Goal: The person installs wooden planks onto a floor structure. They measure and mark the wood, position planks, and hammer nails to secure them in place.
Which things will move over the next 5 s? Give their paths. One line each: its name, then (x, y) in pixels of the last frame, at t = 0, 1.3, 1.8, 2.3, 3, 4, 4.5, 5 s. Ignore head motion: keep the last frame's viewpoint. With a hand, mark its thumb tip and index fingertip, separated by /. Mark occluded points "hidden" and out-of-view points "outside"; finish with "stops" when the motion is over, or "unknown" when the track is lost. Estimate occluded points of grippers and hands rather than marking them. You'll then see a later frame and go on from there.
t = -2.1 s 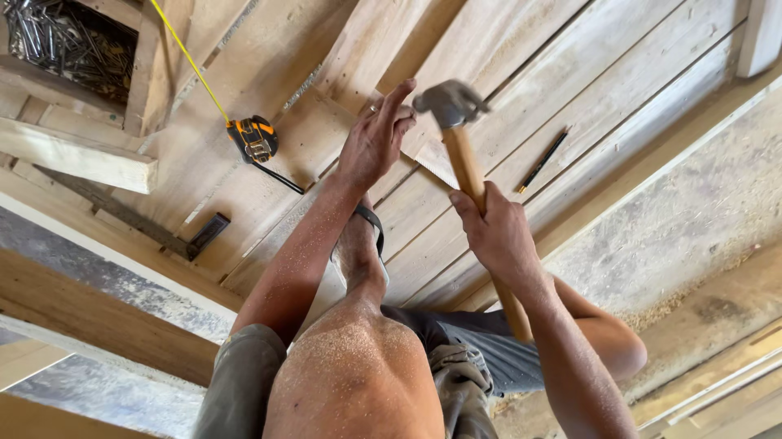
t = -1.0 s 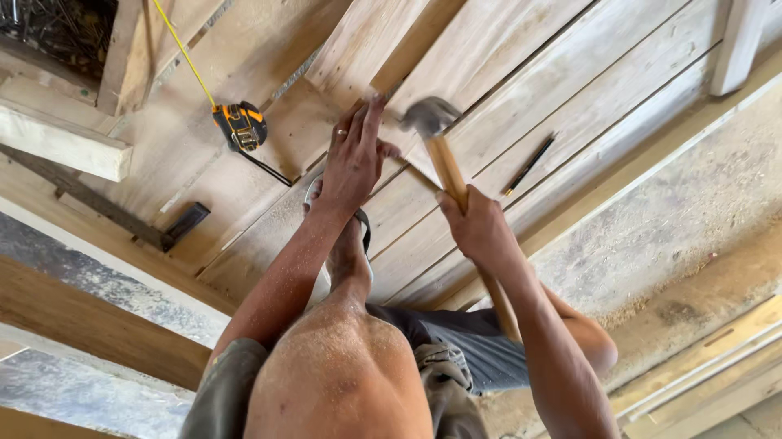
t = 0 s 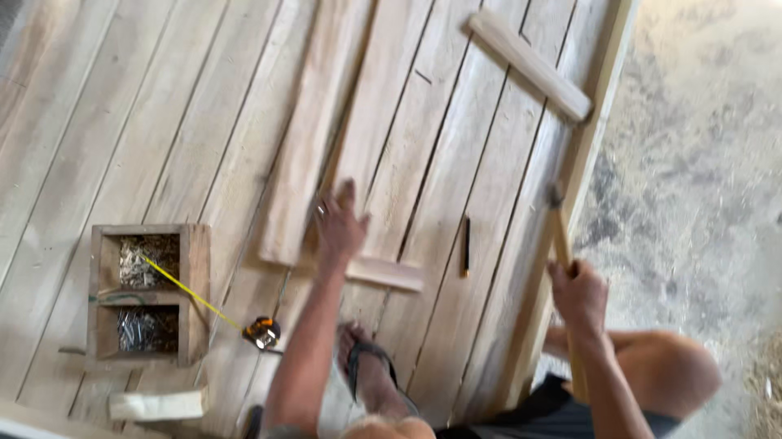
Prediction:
claw hammer with wooden handle: (563, 250) (536, 200) (543, 211) stops
pair of long joined wooden planks: (342, 116) (300, 130) (306, 143) (375, 90) (411, 109) (488, 120) (403, 112) (372, 78)
left hand: (375, 217)/(352, 178) (281, 383)/(259, 333) (267, 392)/(248, 338) (133, 269)/(111, 202) (357, 145)/(331, 142) (438, 87)/(433, 75) (374, 246)/(367, 223) (351, 235)/(315, 212)
right hand: (548, 266)/(558, 281) (465, 180)/(471, 160) (348, 123)/(332, 121) (410, 114)/(405, 113) (602, 143)/(616, 147) (602, 257)/(616, 267) (438, 263)/(449, 274) (398, 253)/(403, 232)

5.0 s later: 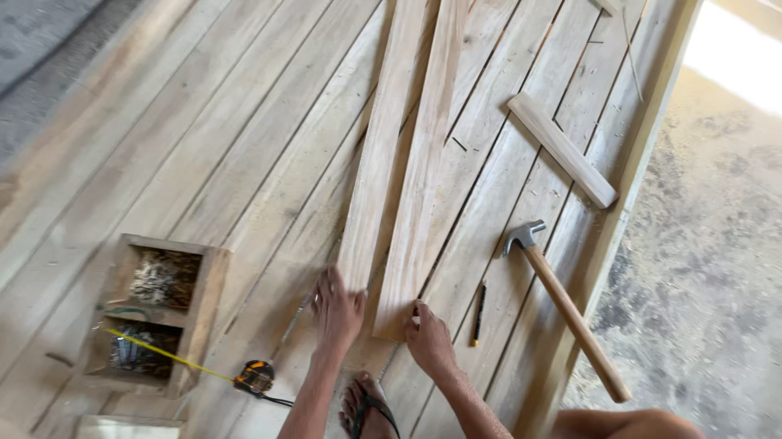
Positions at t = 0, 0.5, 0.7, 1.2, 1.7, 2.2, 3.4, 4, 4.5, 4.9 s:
pair of long joined wooden planks: (409, 146) (394, 210) (394, 210) (394, 210) (394, 210) (388, 229) (373, 274) (377, 276) (380, 282) (374, 267)
short wooden slat: (562, 150) (562, 150) (550, 143) (319, 340) (311, 342) (311, 342) (289, 333) (296, 335) stops
orange and black tape measure: (255, 377) (255, 377) (256, 378) (240, 429) outside stops
left hand: (359, 289)/(328, 259) (340, 357)/(314, 325) (305, 381)/(283, 354) (265, 391)/(242, 367) (365, 321)/(333, 273) (366, 358)/(343, 289) (318, 360)/(332, 318) (368, 365)/(383, 329) (367, 363)/(382, 330) (365, 362)/(377, 331)
right hand: (405, 317)/(413, 295) (550, 195)/(571, 181) (563, 185)/(603, 152) (388, 368)/(387, 336) (417, 349)/(420, 303) (405, 330)/(381, 306) (396, 376)/(391, 342) (401, 374)/(403, 340) (395, 369)/(401, 349) (397, 372)/(397, 361)

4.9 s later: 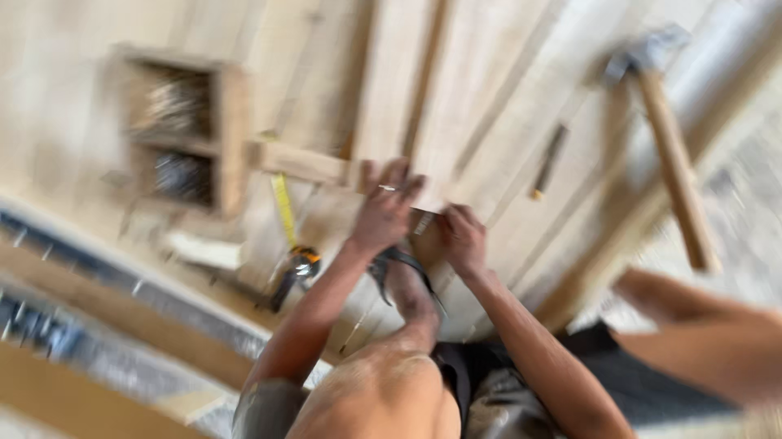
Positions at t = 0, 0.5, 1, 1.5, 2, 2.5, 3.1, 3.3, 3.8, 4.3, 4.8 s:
claw hammer with wooden handle: (668, 146) (668, 146) (668, 146) (684, 126) (517, 241) (460, 207) (529, 227) (538, 268) (483, 303) stops
pair of long joined wooden planks: (424, 85) outside (427, 92) (427, 92) (422, 98) (420, 88) (425, 94) (424, 115) (408, 139) (403, 137) (397, 151)
small metal nail: hidden hidden hidden (432, 202) (416, 184) (411, 179) (415, 188) stops
left hand: (407, 204)/(422, 173) (182, 96)/(182, 78) (178, 93)/(184, 97) (425, 207)/(428, 200) (414, 190)/(415, 179) (424, 183)/(422, 176) (422, 199)/(409, 166) (414, 218)/(410, 172) (394, 211)/(397, 177) (389, 215)/(390, 187) (389, 216)/(389, 191)
right hand: (440, 216)/(442, 206) (436, 209)/(453, 176) (462, 213)/(480, 188) (675, 164)/(684, 170) (509, 257)/(517, 257) (475, 226)/(501, 224) (522, 228)/(530, 243) (535, 248)/(524, 268) (481, 262)/(465, 280) (474, 264)/(459, 284) (473, 268)/(460, 289)

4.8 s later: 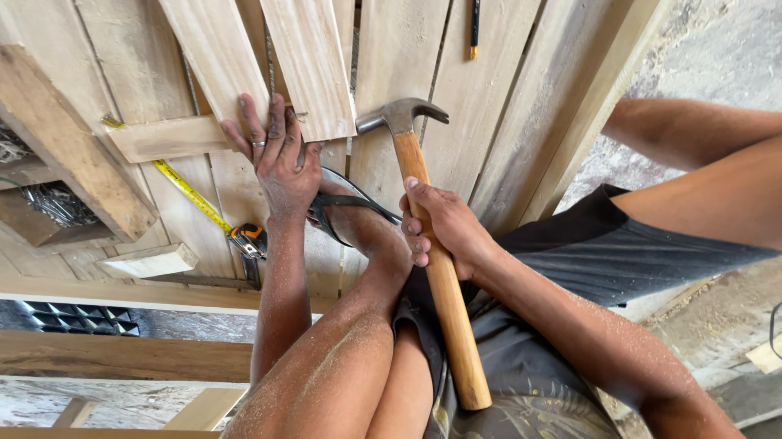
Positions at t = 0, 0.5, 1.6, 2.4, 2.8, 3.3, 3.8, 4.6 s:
claw hammer with wooden handle: (428, 226) (466, 129) (457, 91) (457, 91) (457, 91) (457, 91) (457, 91) (452, 82)
pair of long joined wooden planks: (266, 61) (269, 78) (279, 65) (270, 56) (255, 48) (254, 67) (263, 77) outside
left hand: (312, 144)/(296, 114) (310, 145)/(293, 113) (246, 159)/(184, 100) (284, 148)/(228, 82) (312, 143)/(284, 77) (305, 147)/(285, 84) (309, 144)/(290, 87) (340, 115)/(332, 127)
right hand: (414, 179)/(408, 208) (447, 129)/(455, 129) (363, 130)/(357, 84) (360, 132)/(353, 85) (353, 143)/(348, 95) (350, 145)/(343, 96) (355, 141)/(346, 94) (460, 94)/(477, 85)

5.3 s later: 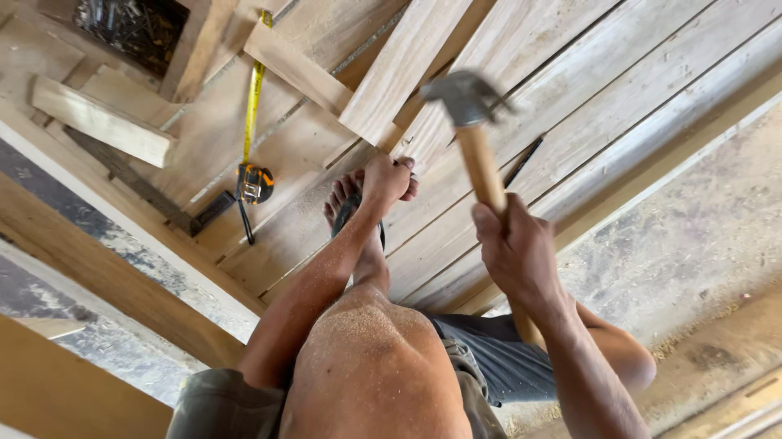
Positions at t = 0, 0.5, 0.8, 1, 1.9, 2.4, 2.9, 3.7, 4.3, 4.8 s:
claw hammer with wooden handle: (486, 177) (525, 176) (474, 195) (450, 187) (494, 249) (497, 250) (502, 253) (467, 223) (475, 219) (476, 220)
pair of long joined wooden planks: (440, 71) (440, 71) (440, 71) (440, 71) (440, 71) (440, 71) (440, 71) (441, 83) (441, 89) (444, 90)
left hand: (408, 161)/(412, 171) (411, 157)/(415, 170) (411, 160)/(415, 172) (397, 166)/(400, 171) outside outside (294, 67)/(285, 34) (407, 168)/(412, 160) (409, 166)/(415, 159) (390, 165)/(412, 122)
right hand: (479, 210)/(490, 221) (486, 204)/(486, 215) (458, 209)/(473, 217) (450, 212)/(469, 220) (479, 262)/(488, 281) (471, 265)/(479, 278) (469, 266)/(476, 281) (451, 246)/(462, 258) (465, 234)/(473, 249) (463, 236)/(467, 252)

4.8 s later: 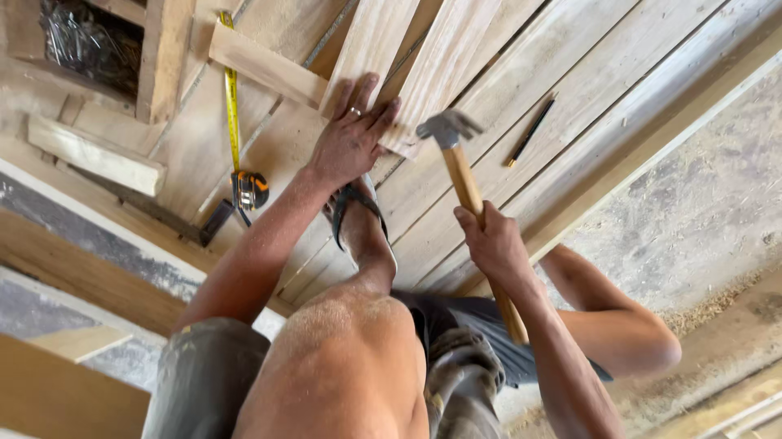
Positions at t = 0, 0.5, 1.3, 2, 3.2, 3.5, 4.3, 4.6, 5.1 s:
claw hammer with wooden handle: (470, 201) (468, 182) (504, 191) (499, 203) (532, 207) (505, 190) (449, 190) (548, 169) (595, 136)
pair of long joined wooden planks: (413, 63) (416, 45) outside outside (413, 59) (415, 61) (421, 43) (424, 33) (518, 25)
short wooden slat: (299, 83) (299, 83) (299, 83) (299, 83) (299, 83) (299, 83) (299, 83) (276, 63) (385, 130)
left hand: (384, 147)/(398, 99) (387, 144)/(402, 98) outside (265, 31)/(260, 23) (394, 142)/(392, 115) (385, 149)/(388, 109) (290, 110)/(270, 68) (343, 130)/(331, 75) (402, 150)/(410, 109)
right hand: (465, 216)/(472, 232) (459, 210)/(470, 214) (493, 208)/(508, 223) (489, 214)/(503, 226) (480, 213)/(471, 228) (470, 205)/(468, 213) (447, 209)/(465, 216) (527, 178)/(539, 193) (571, 162)/(586, 149)

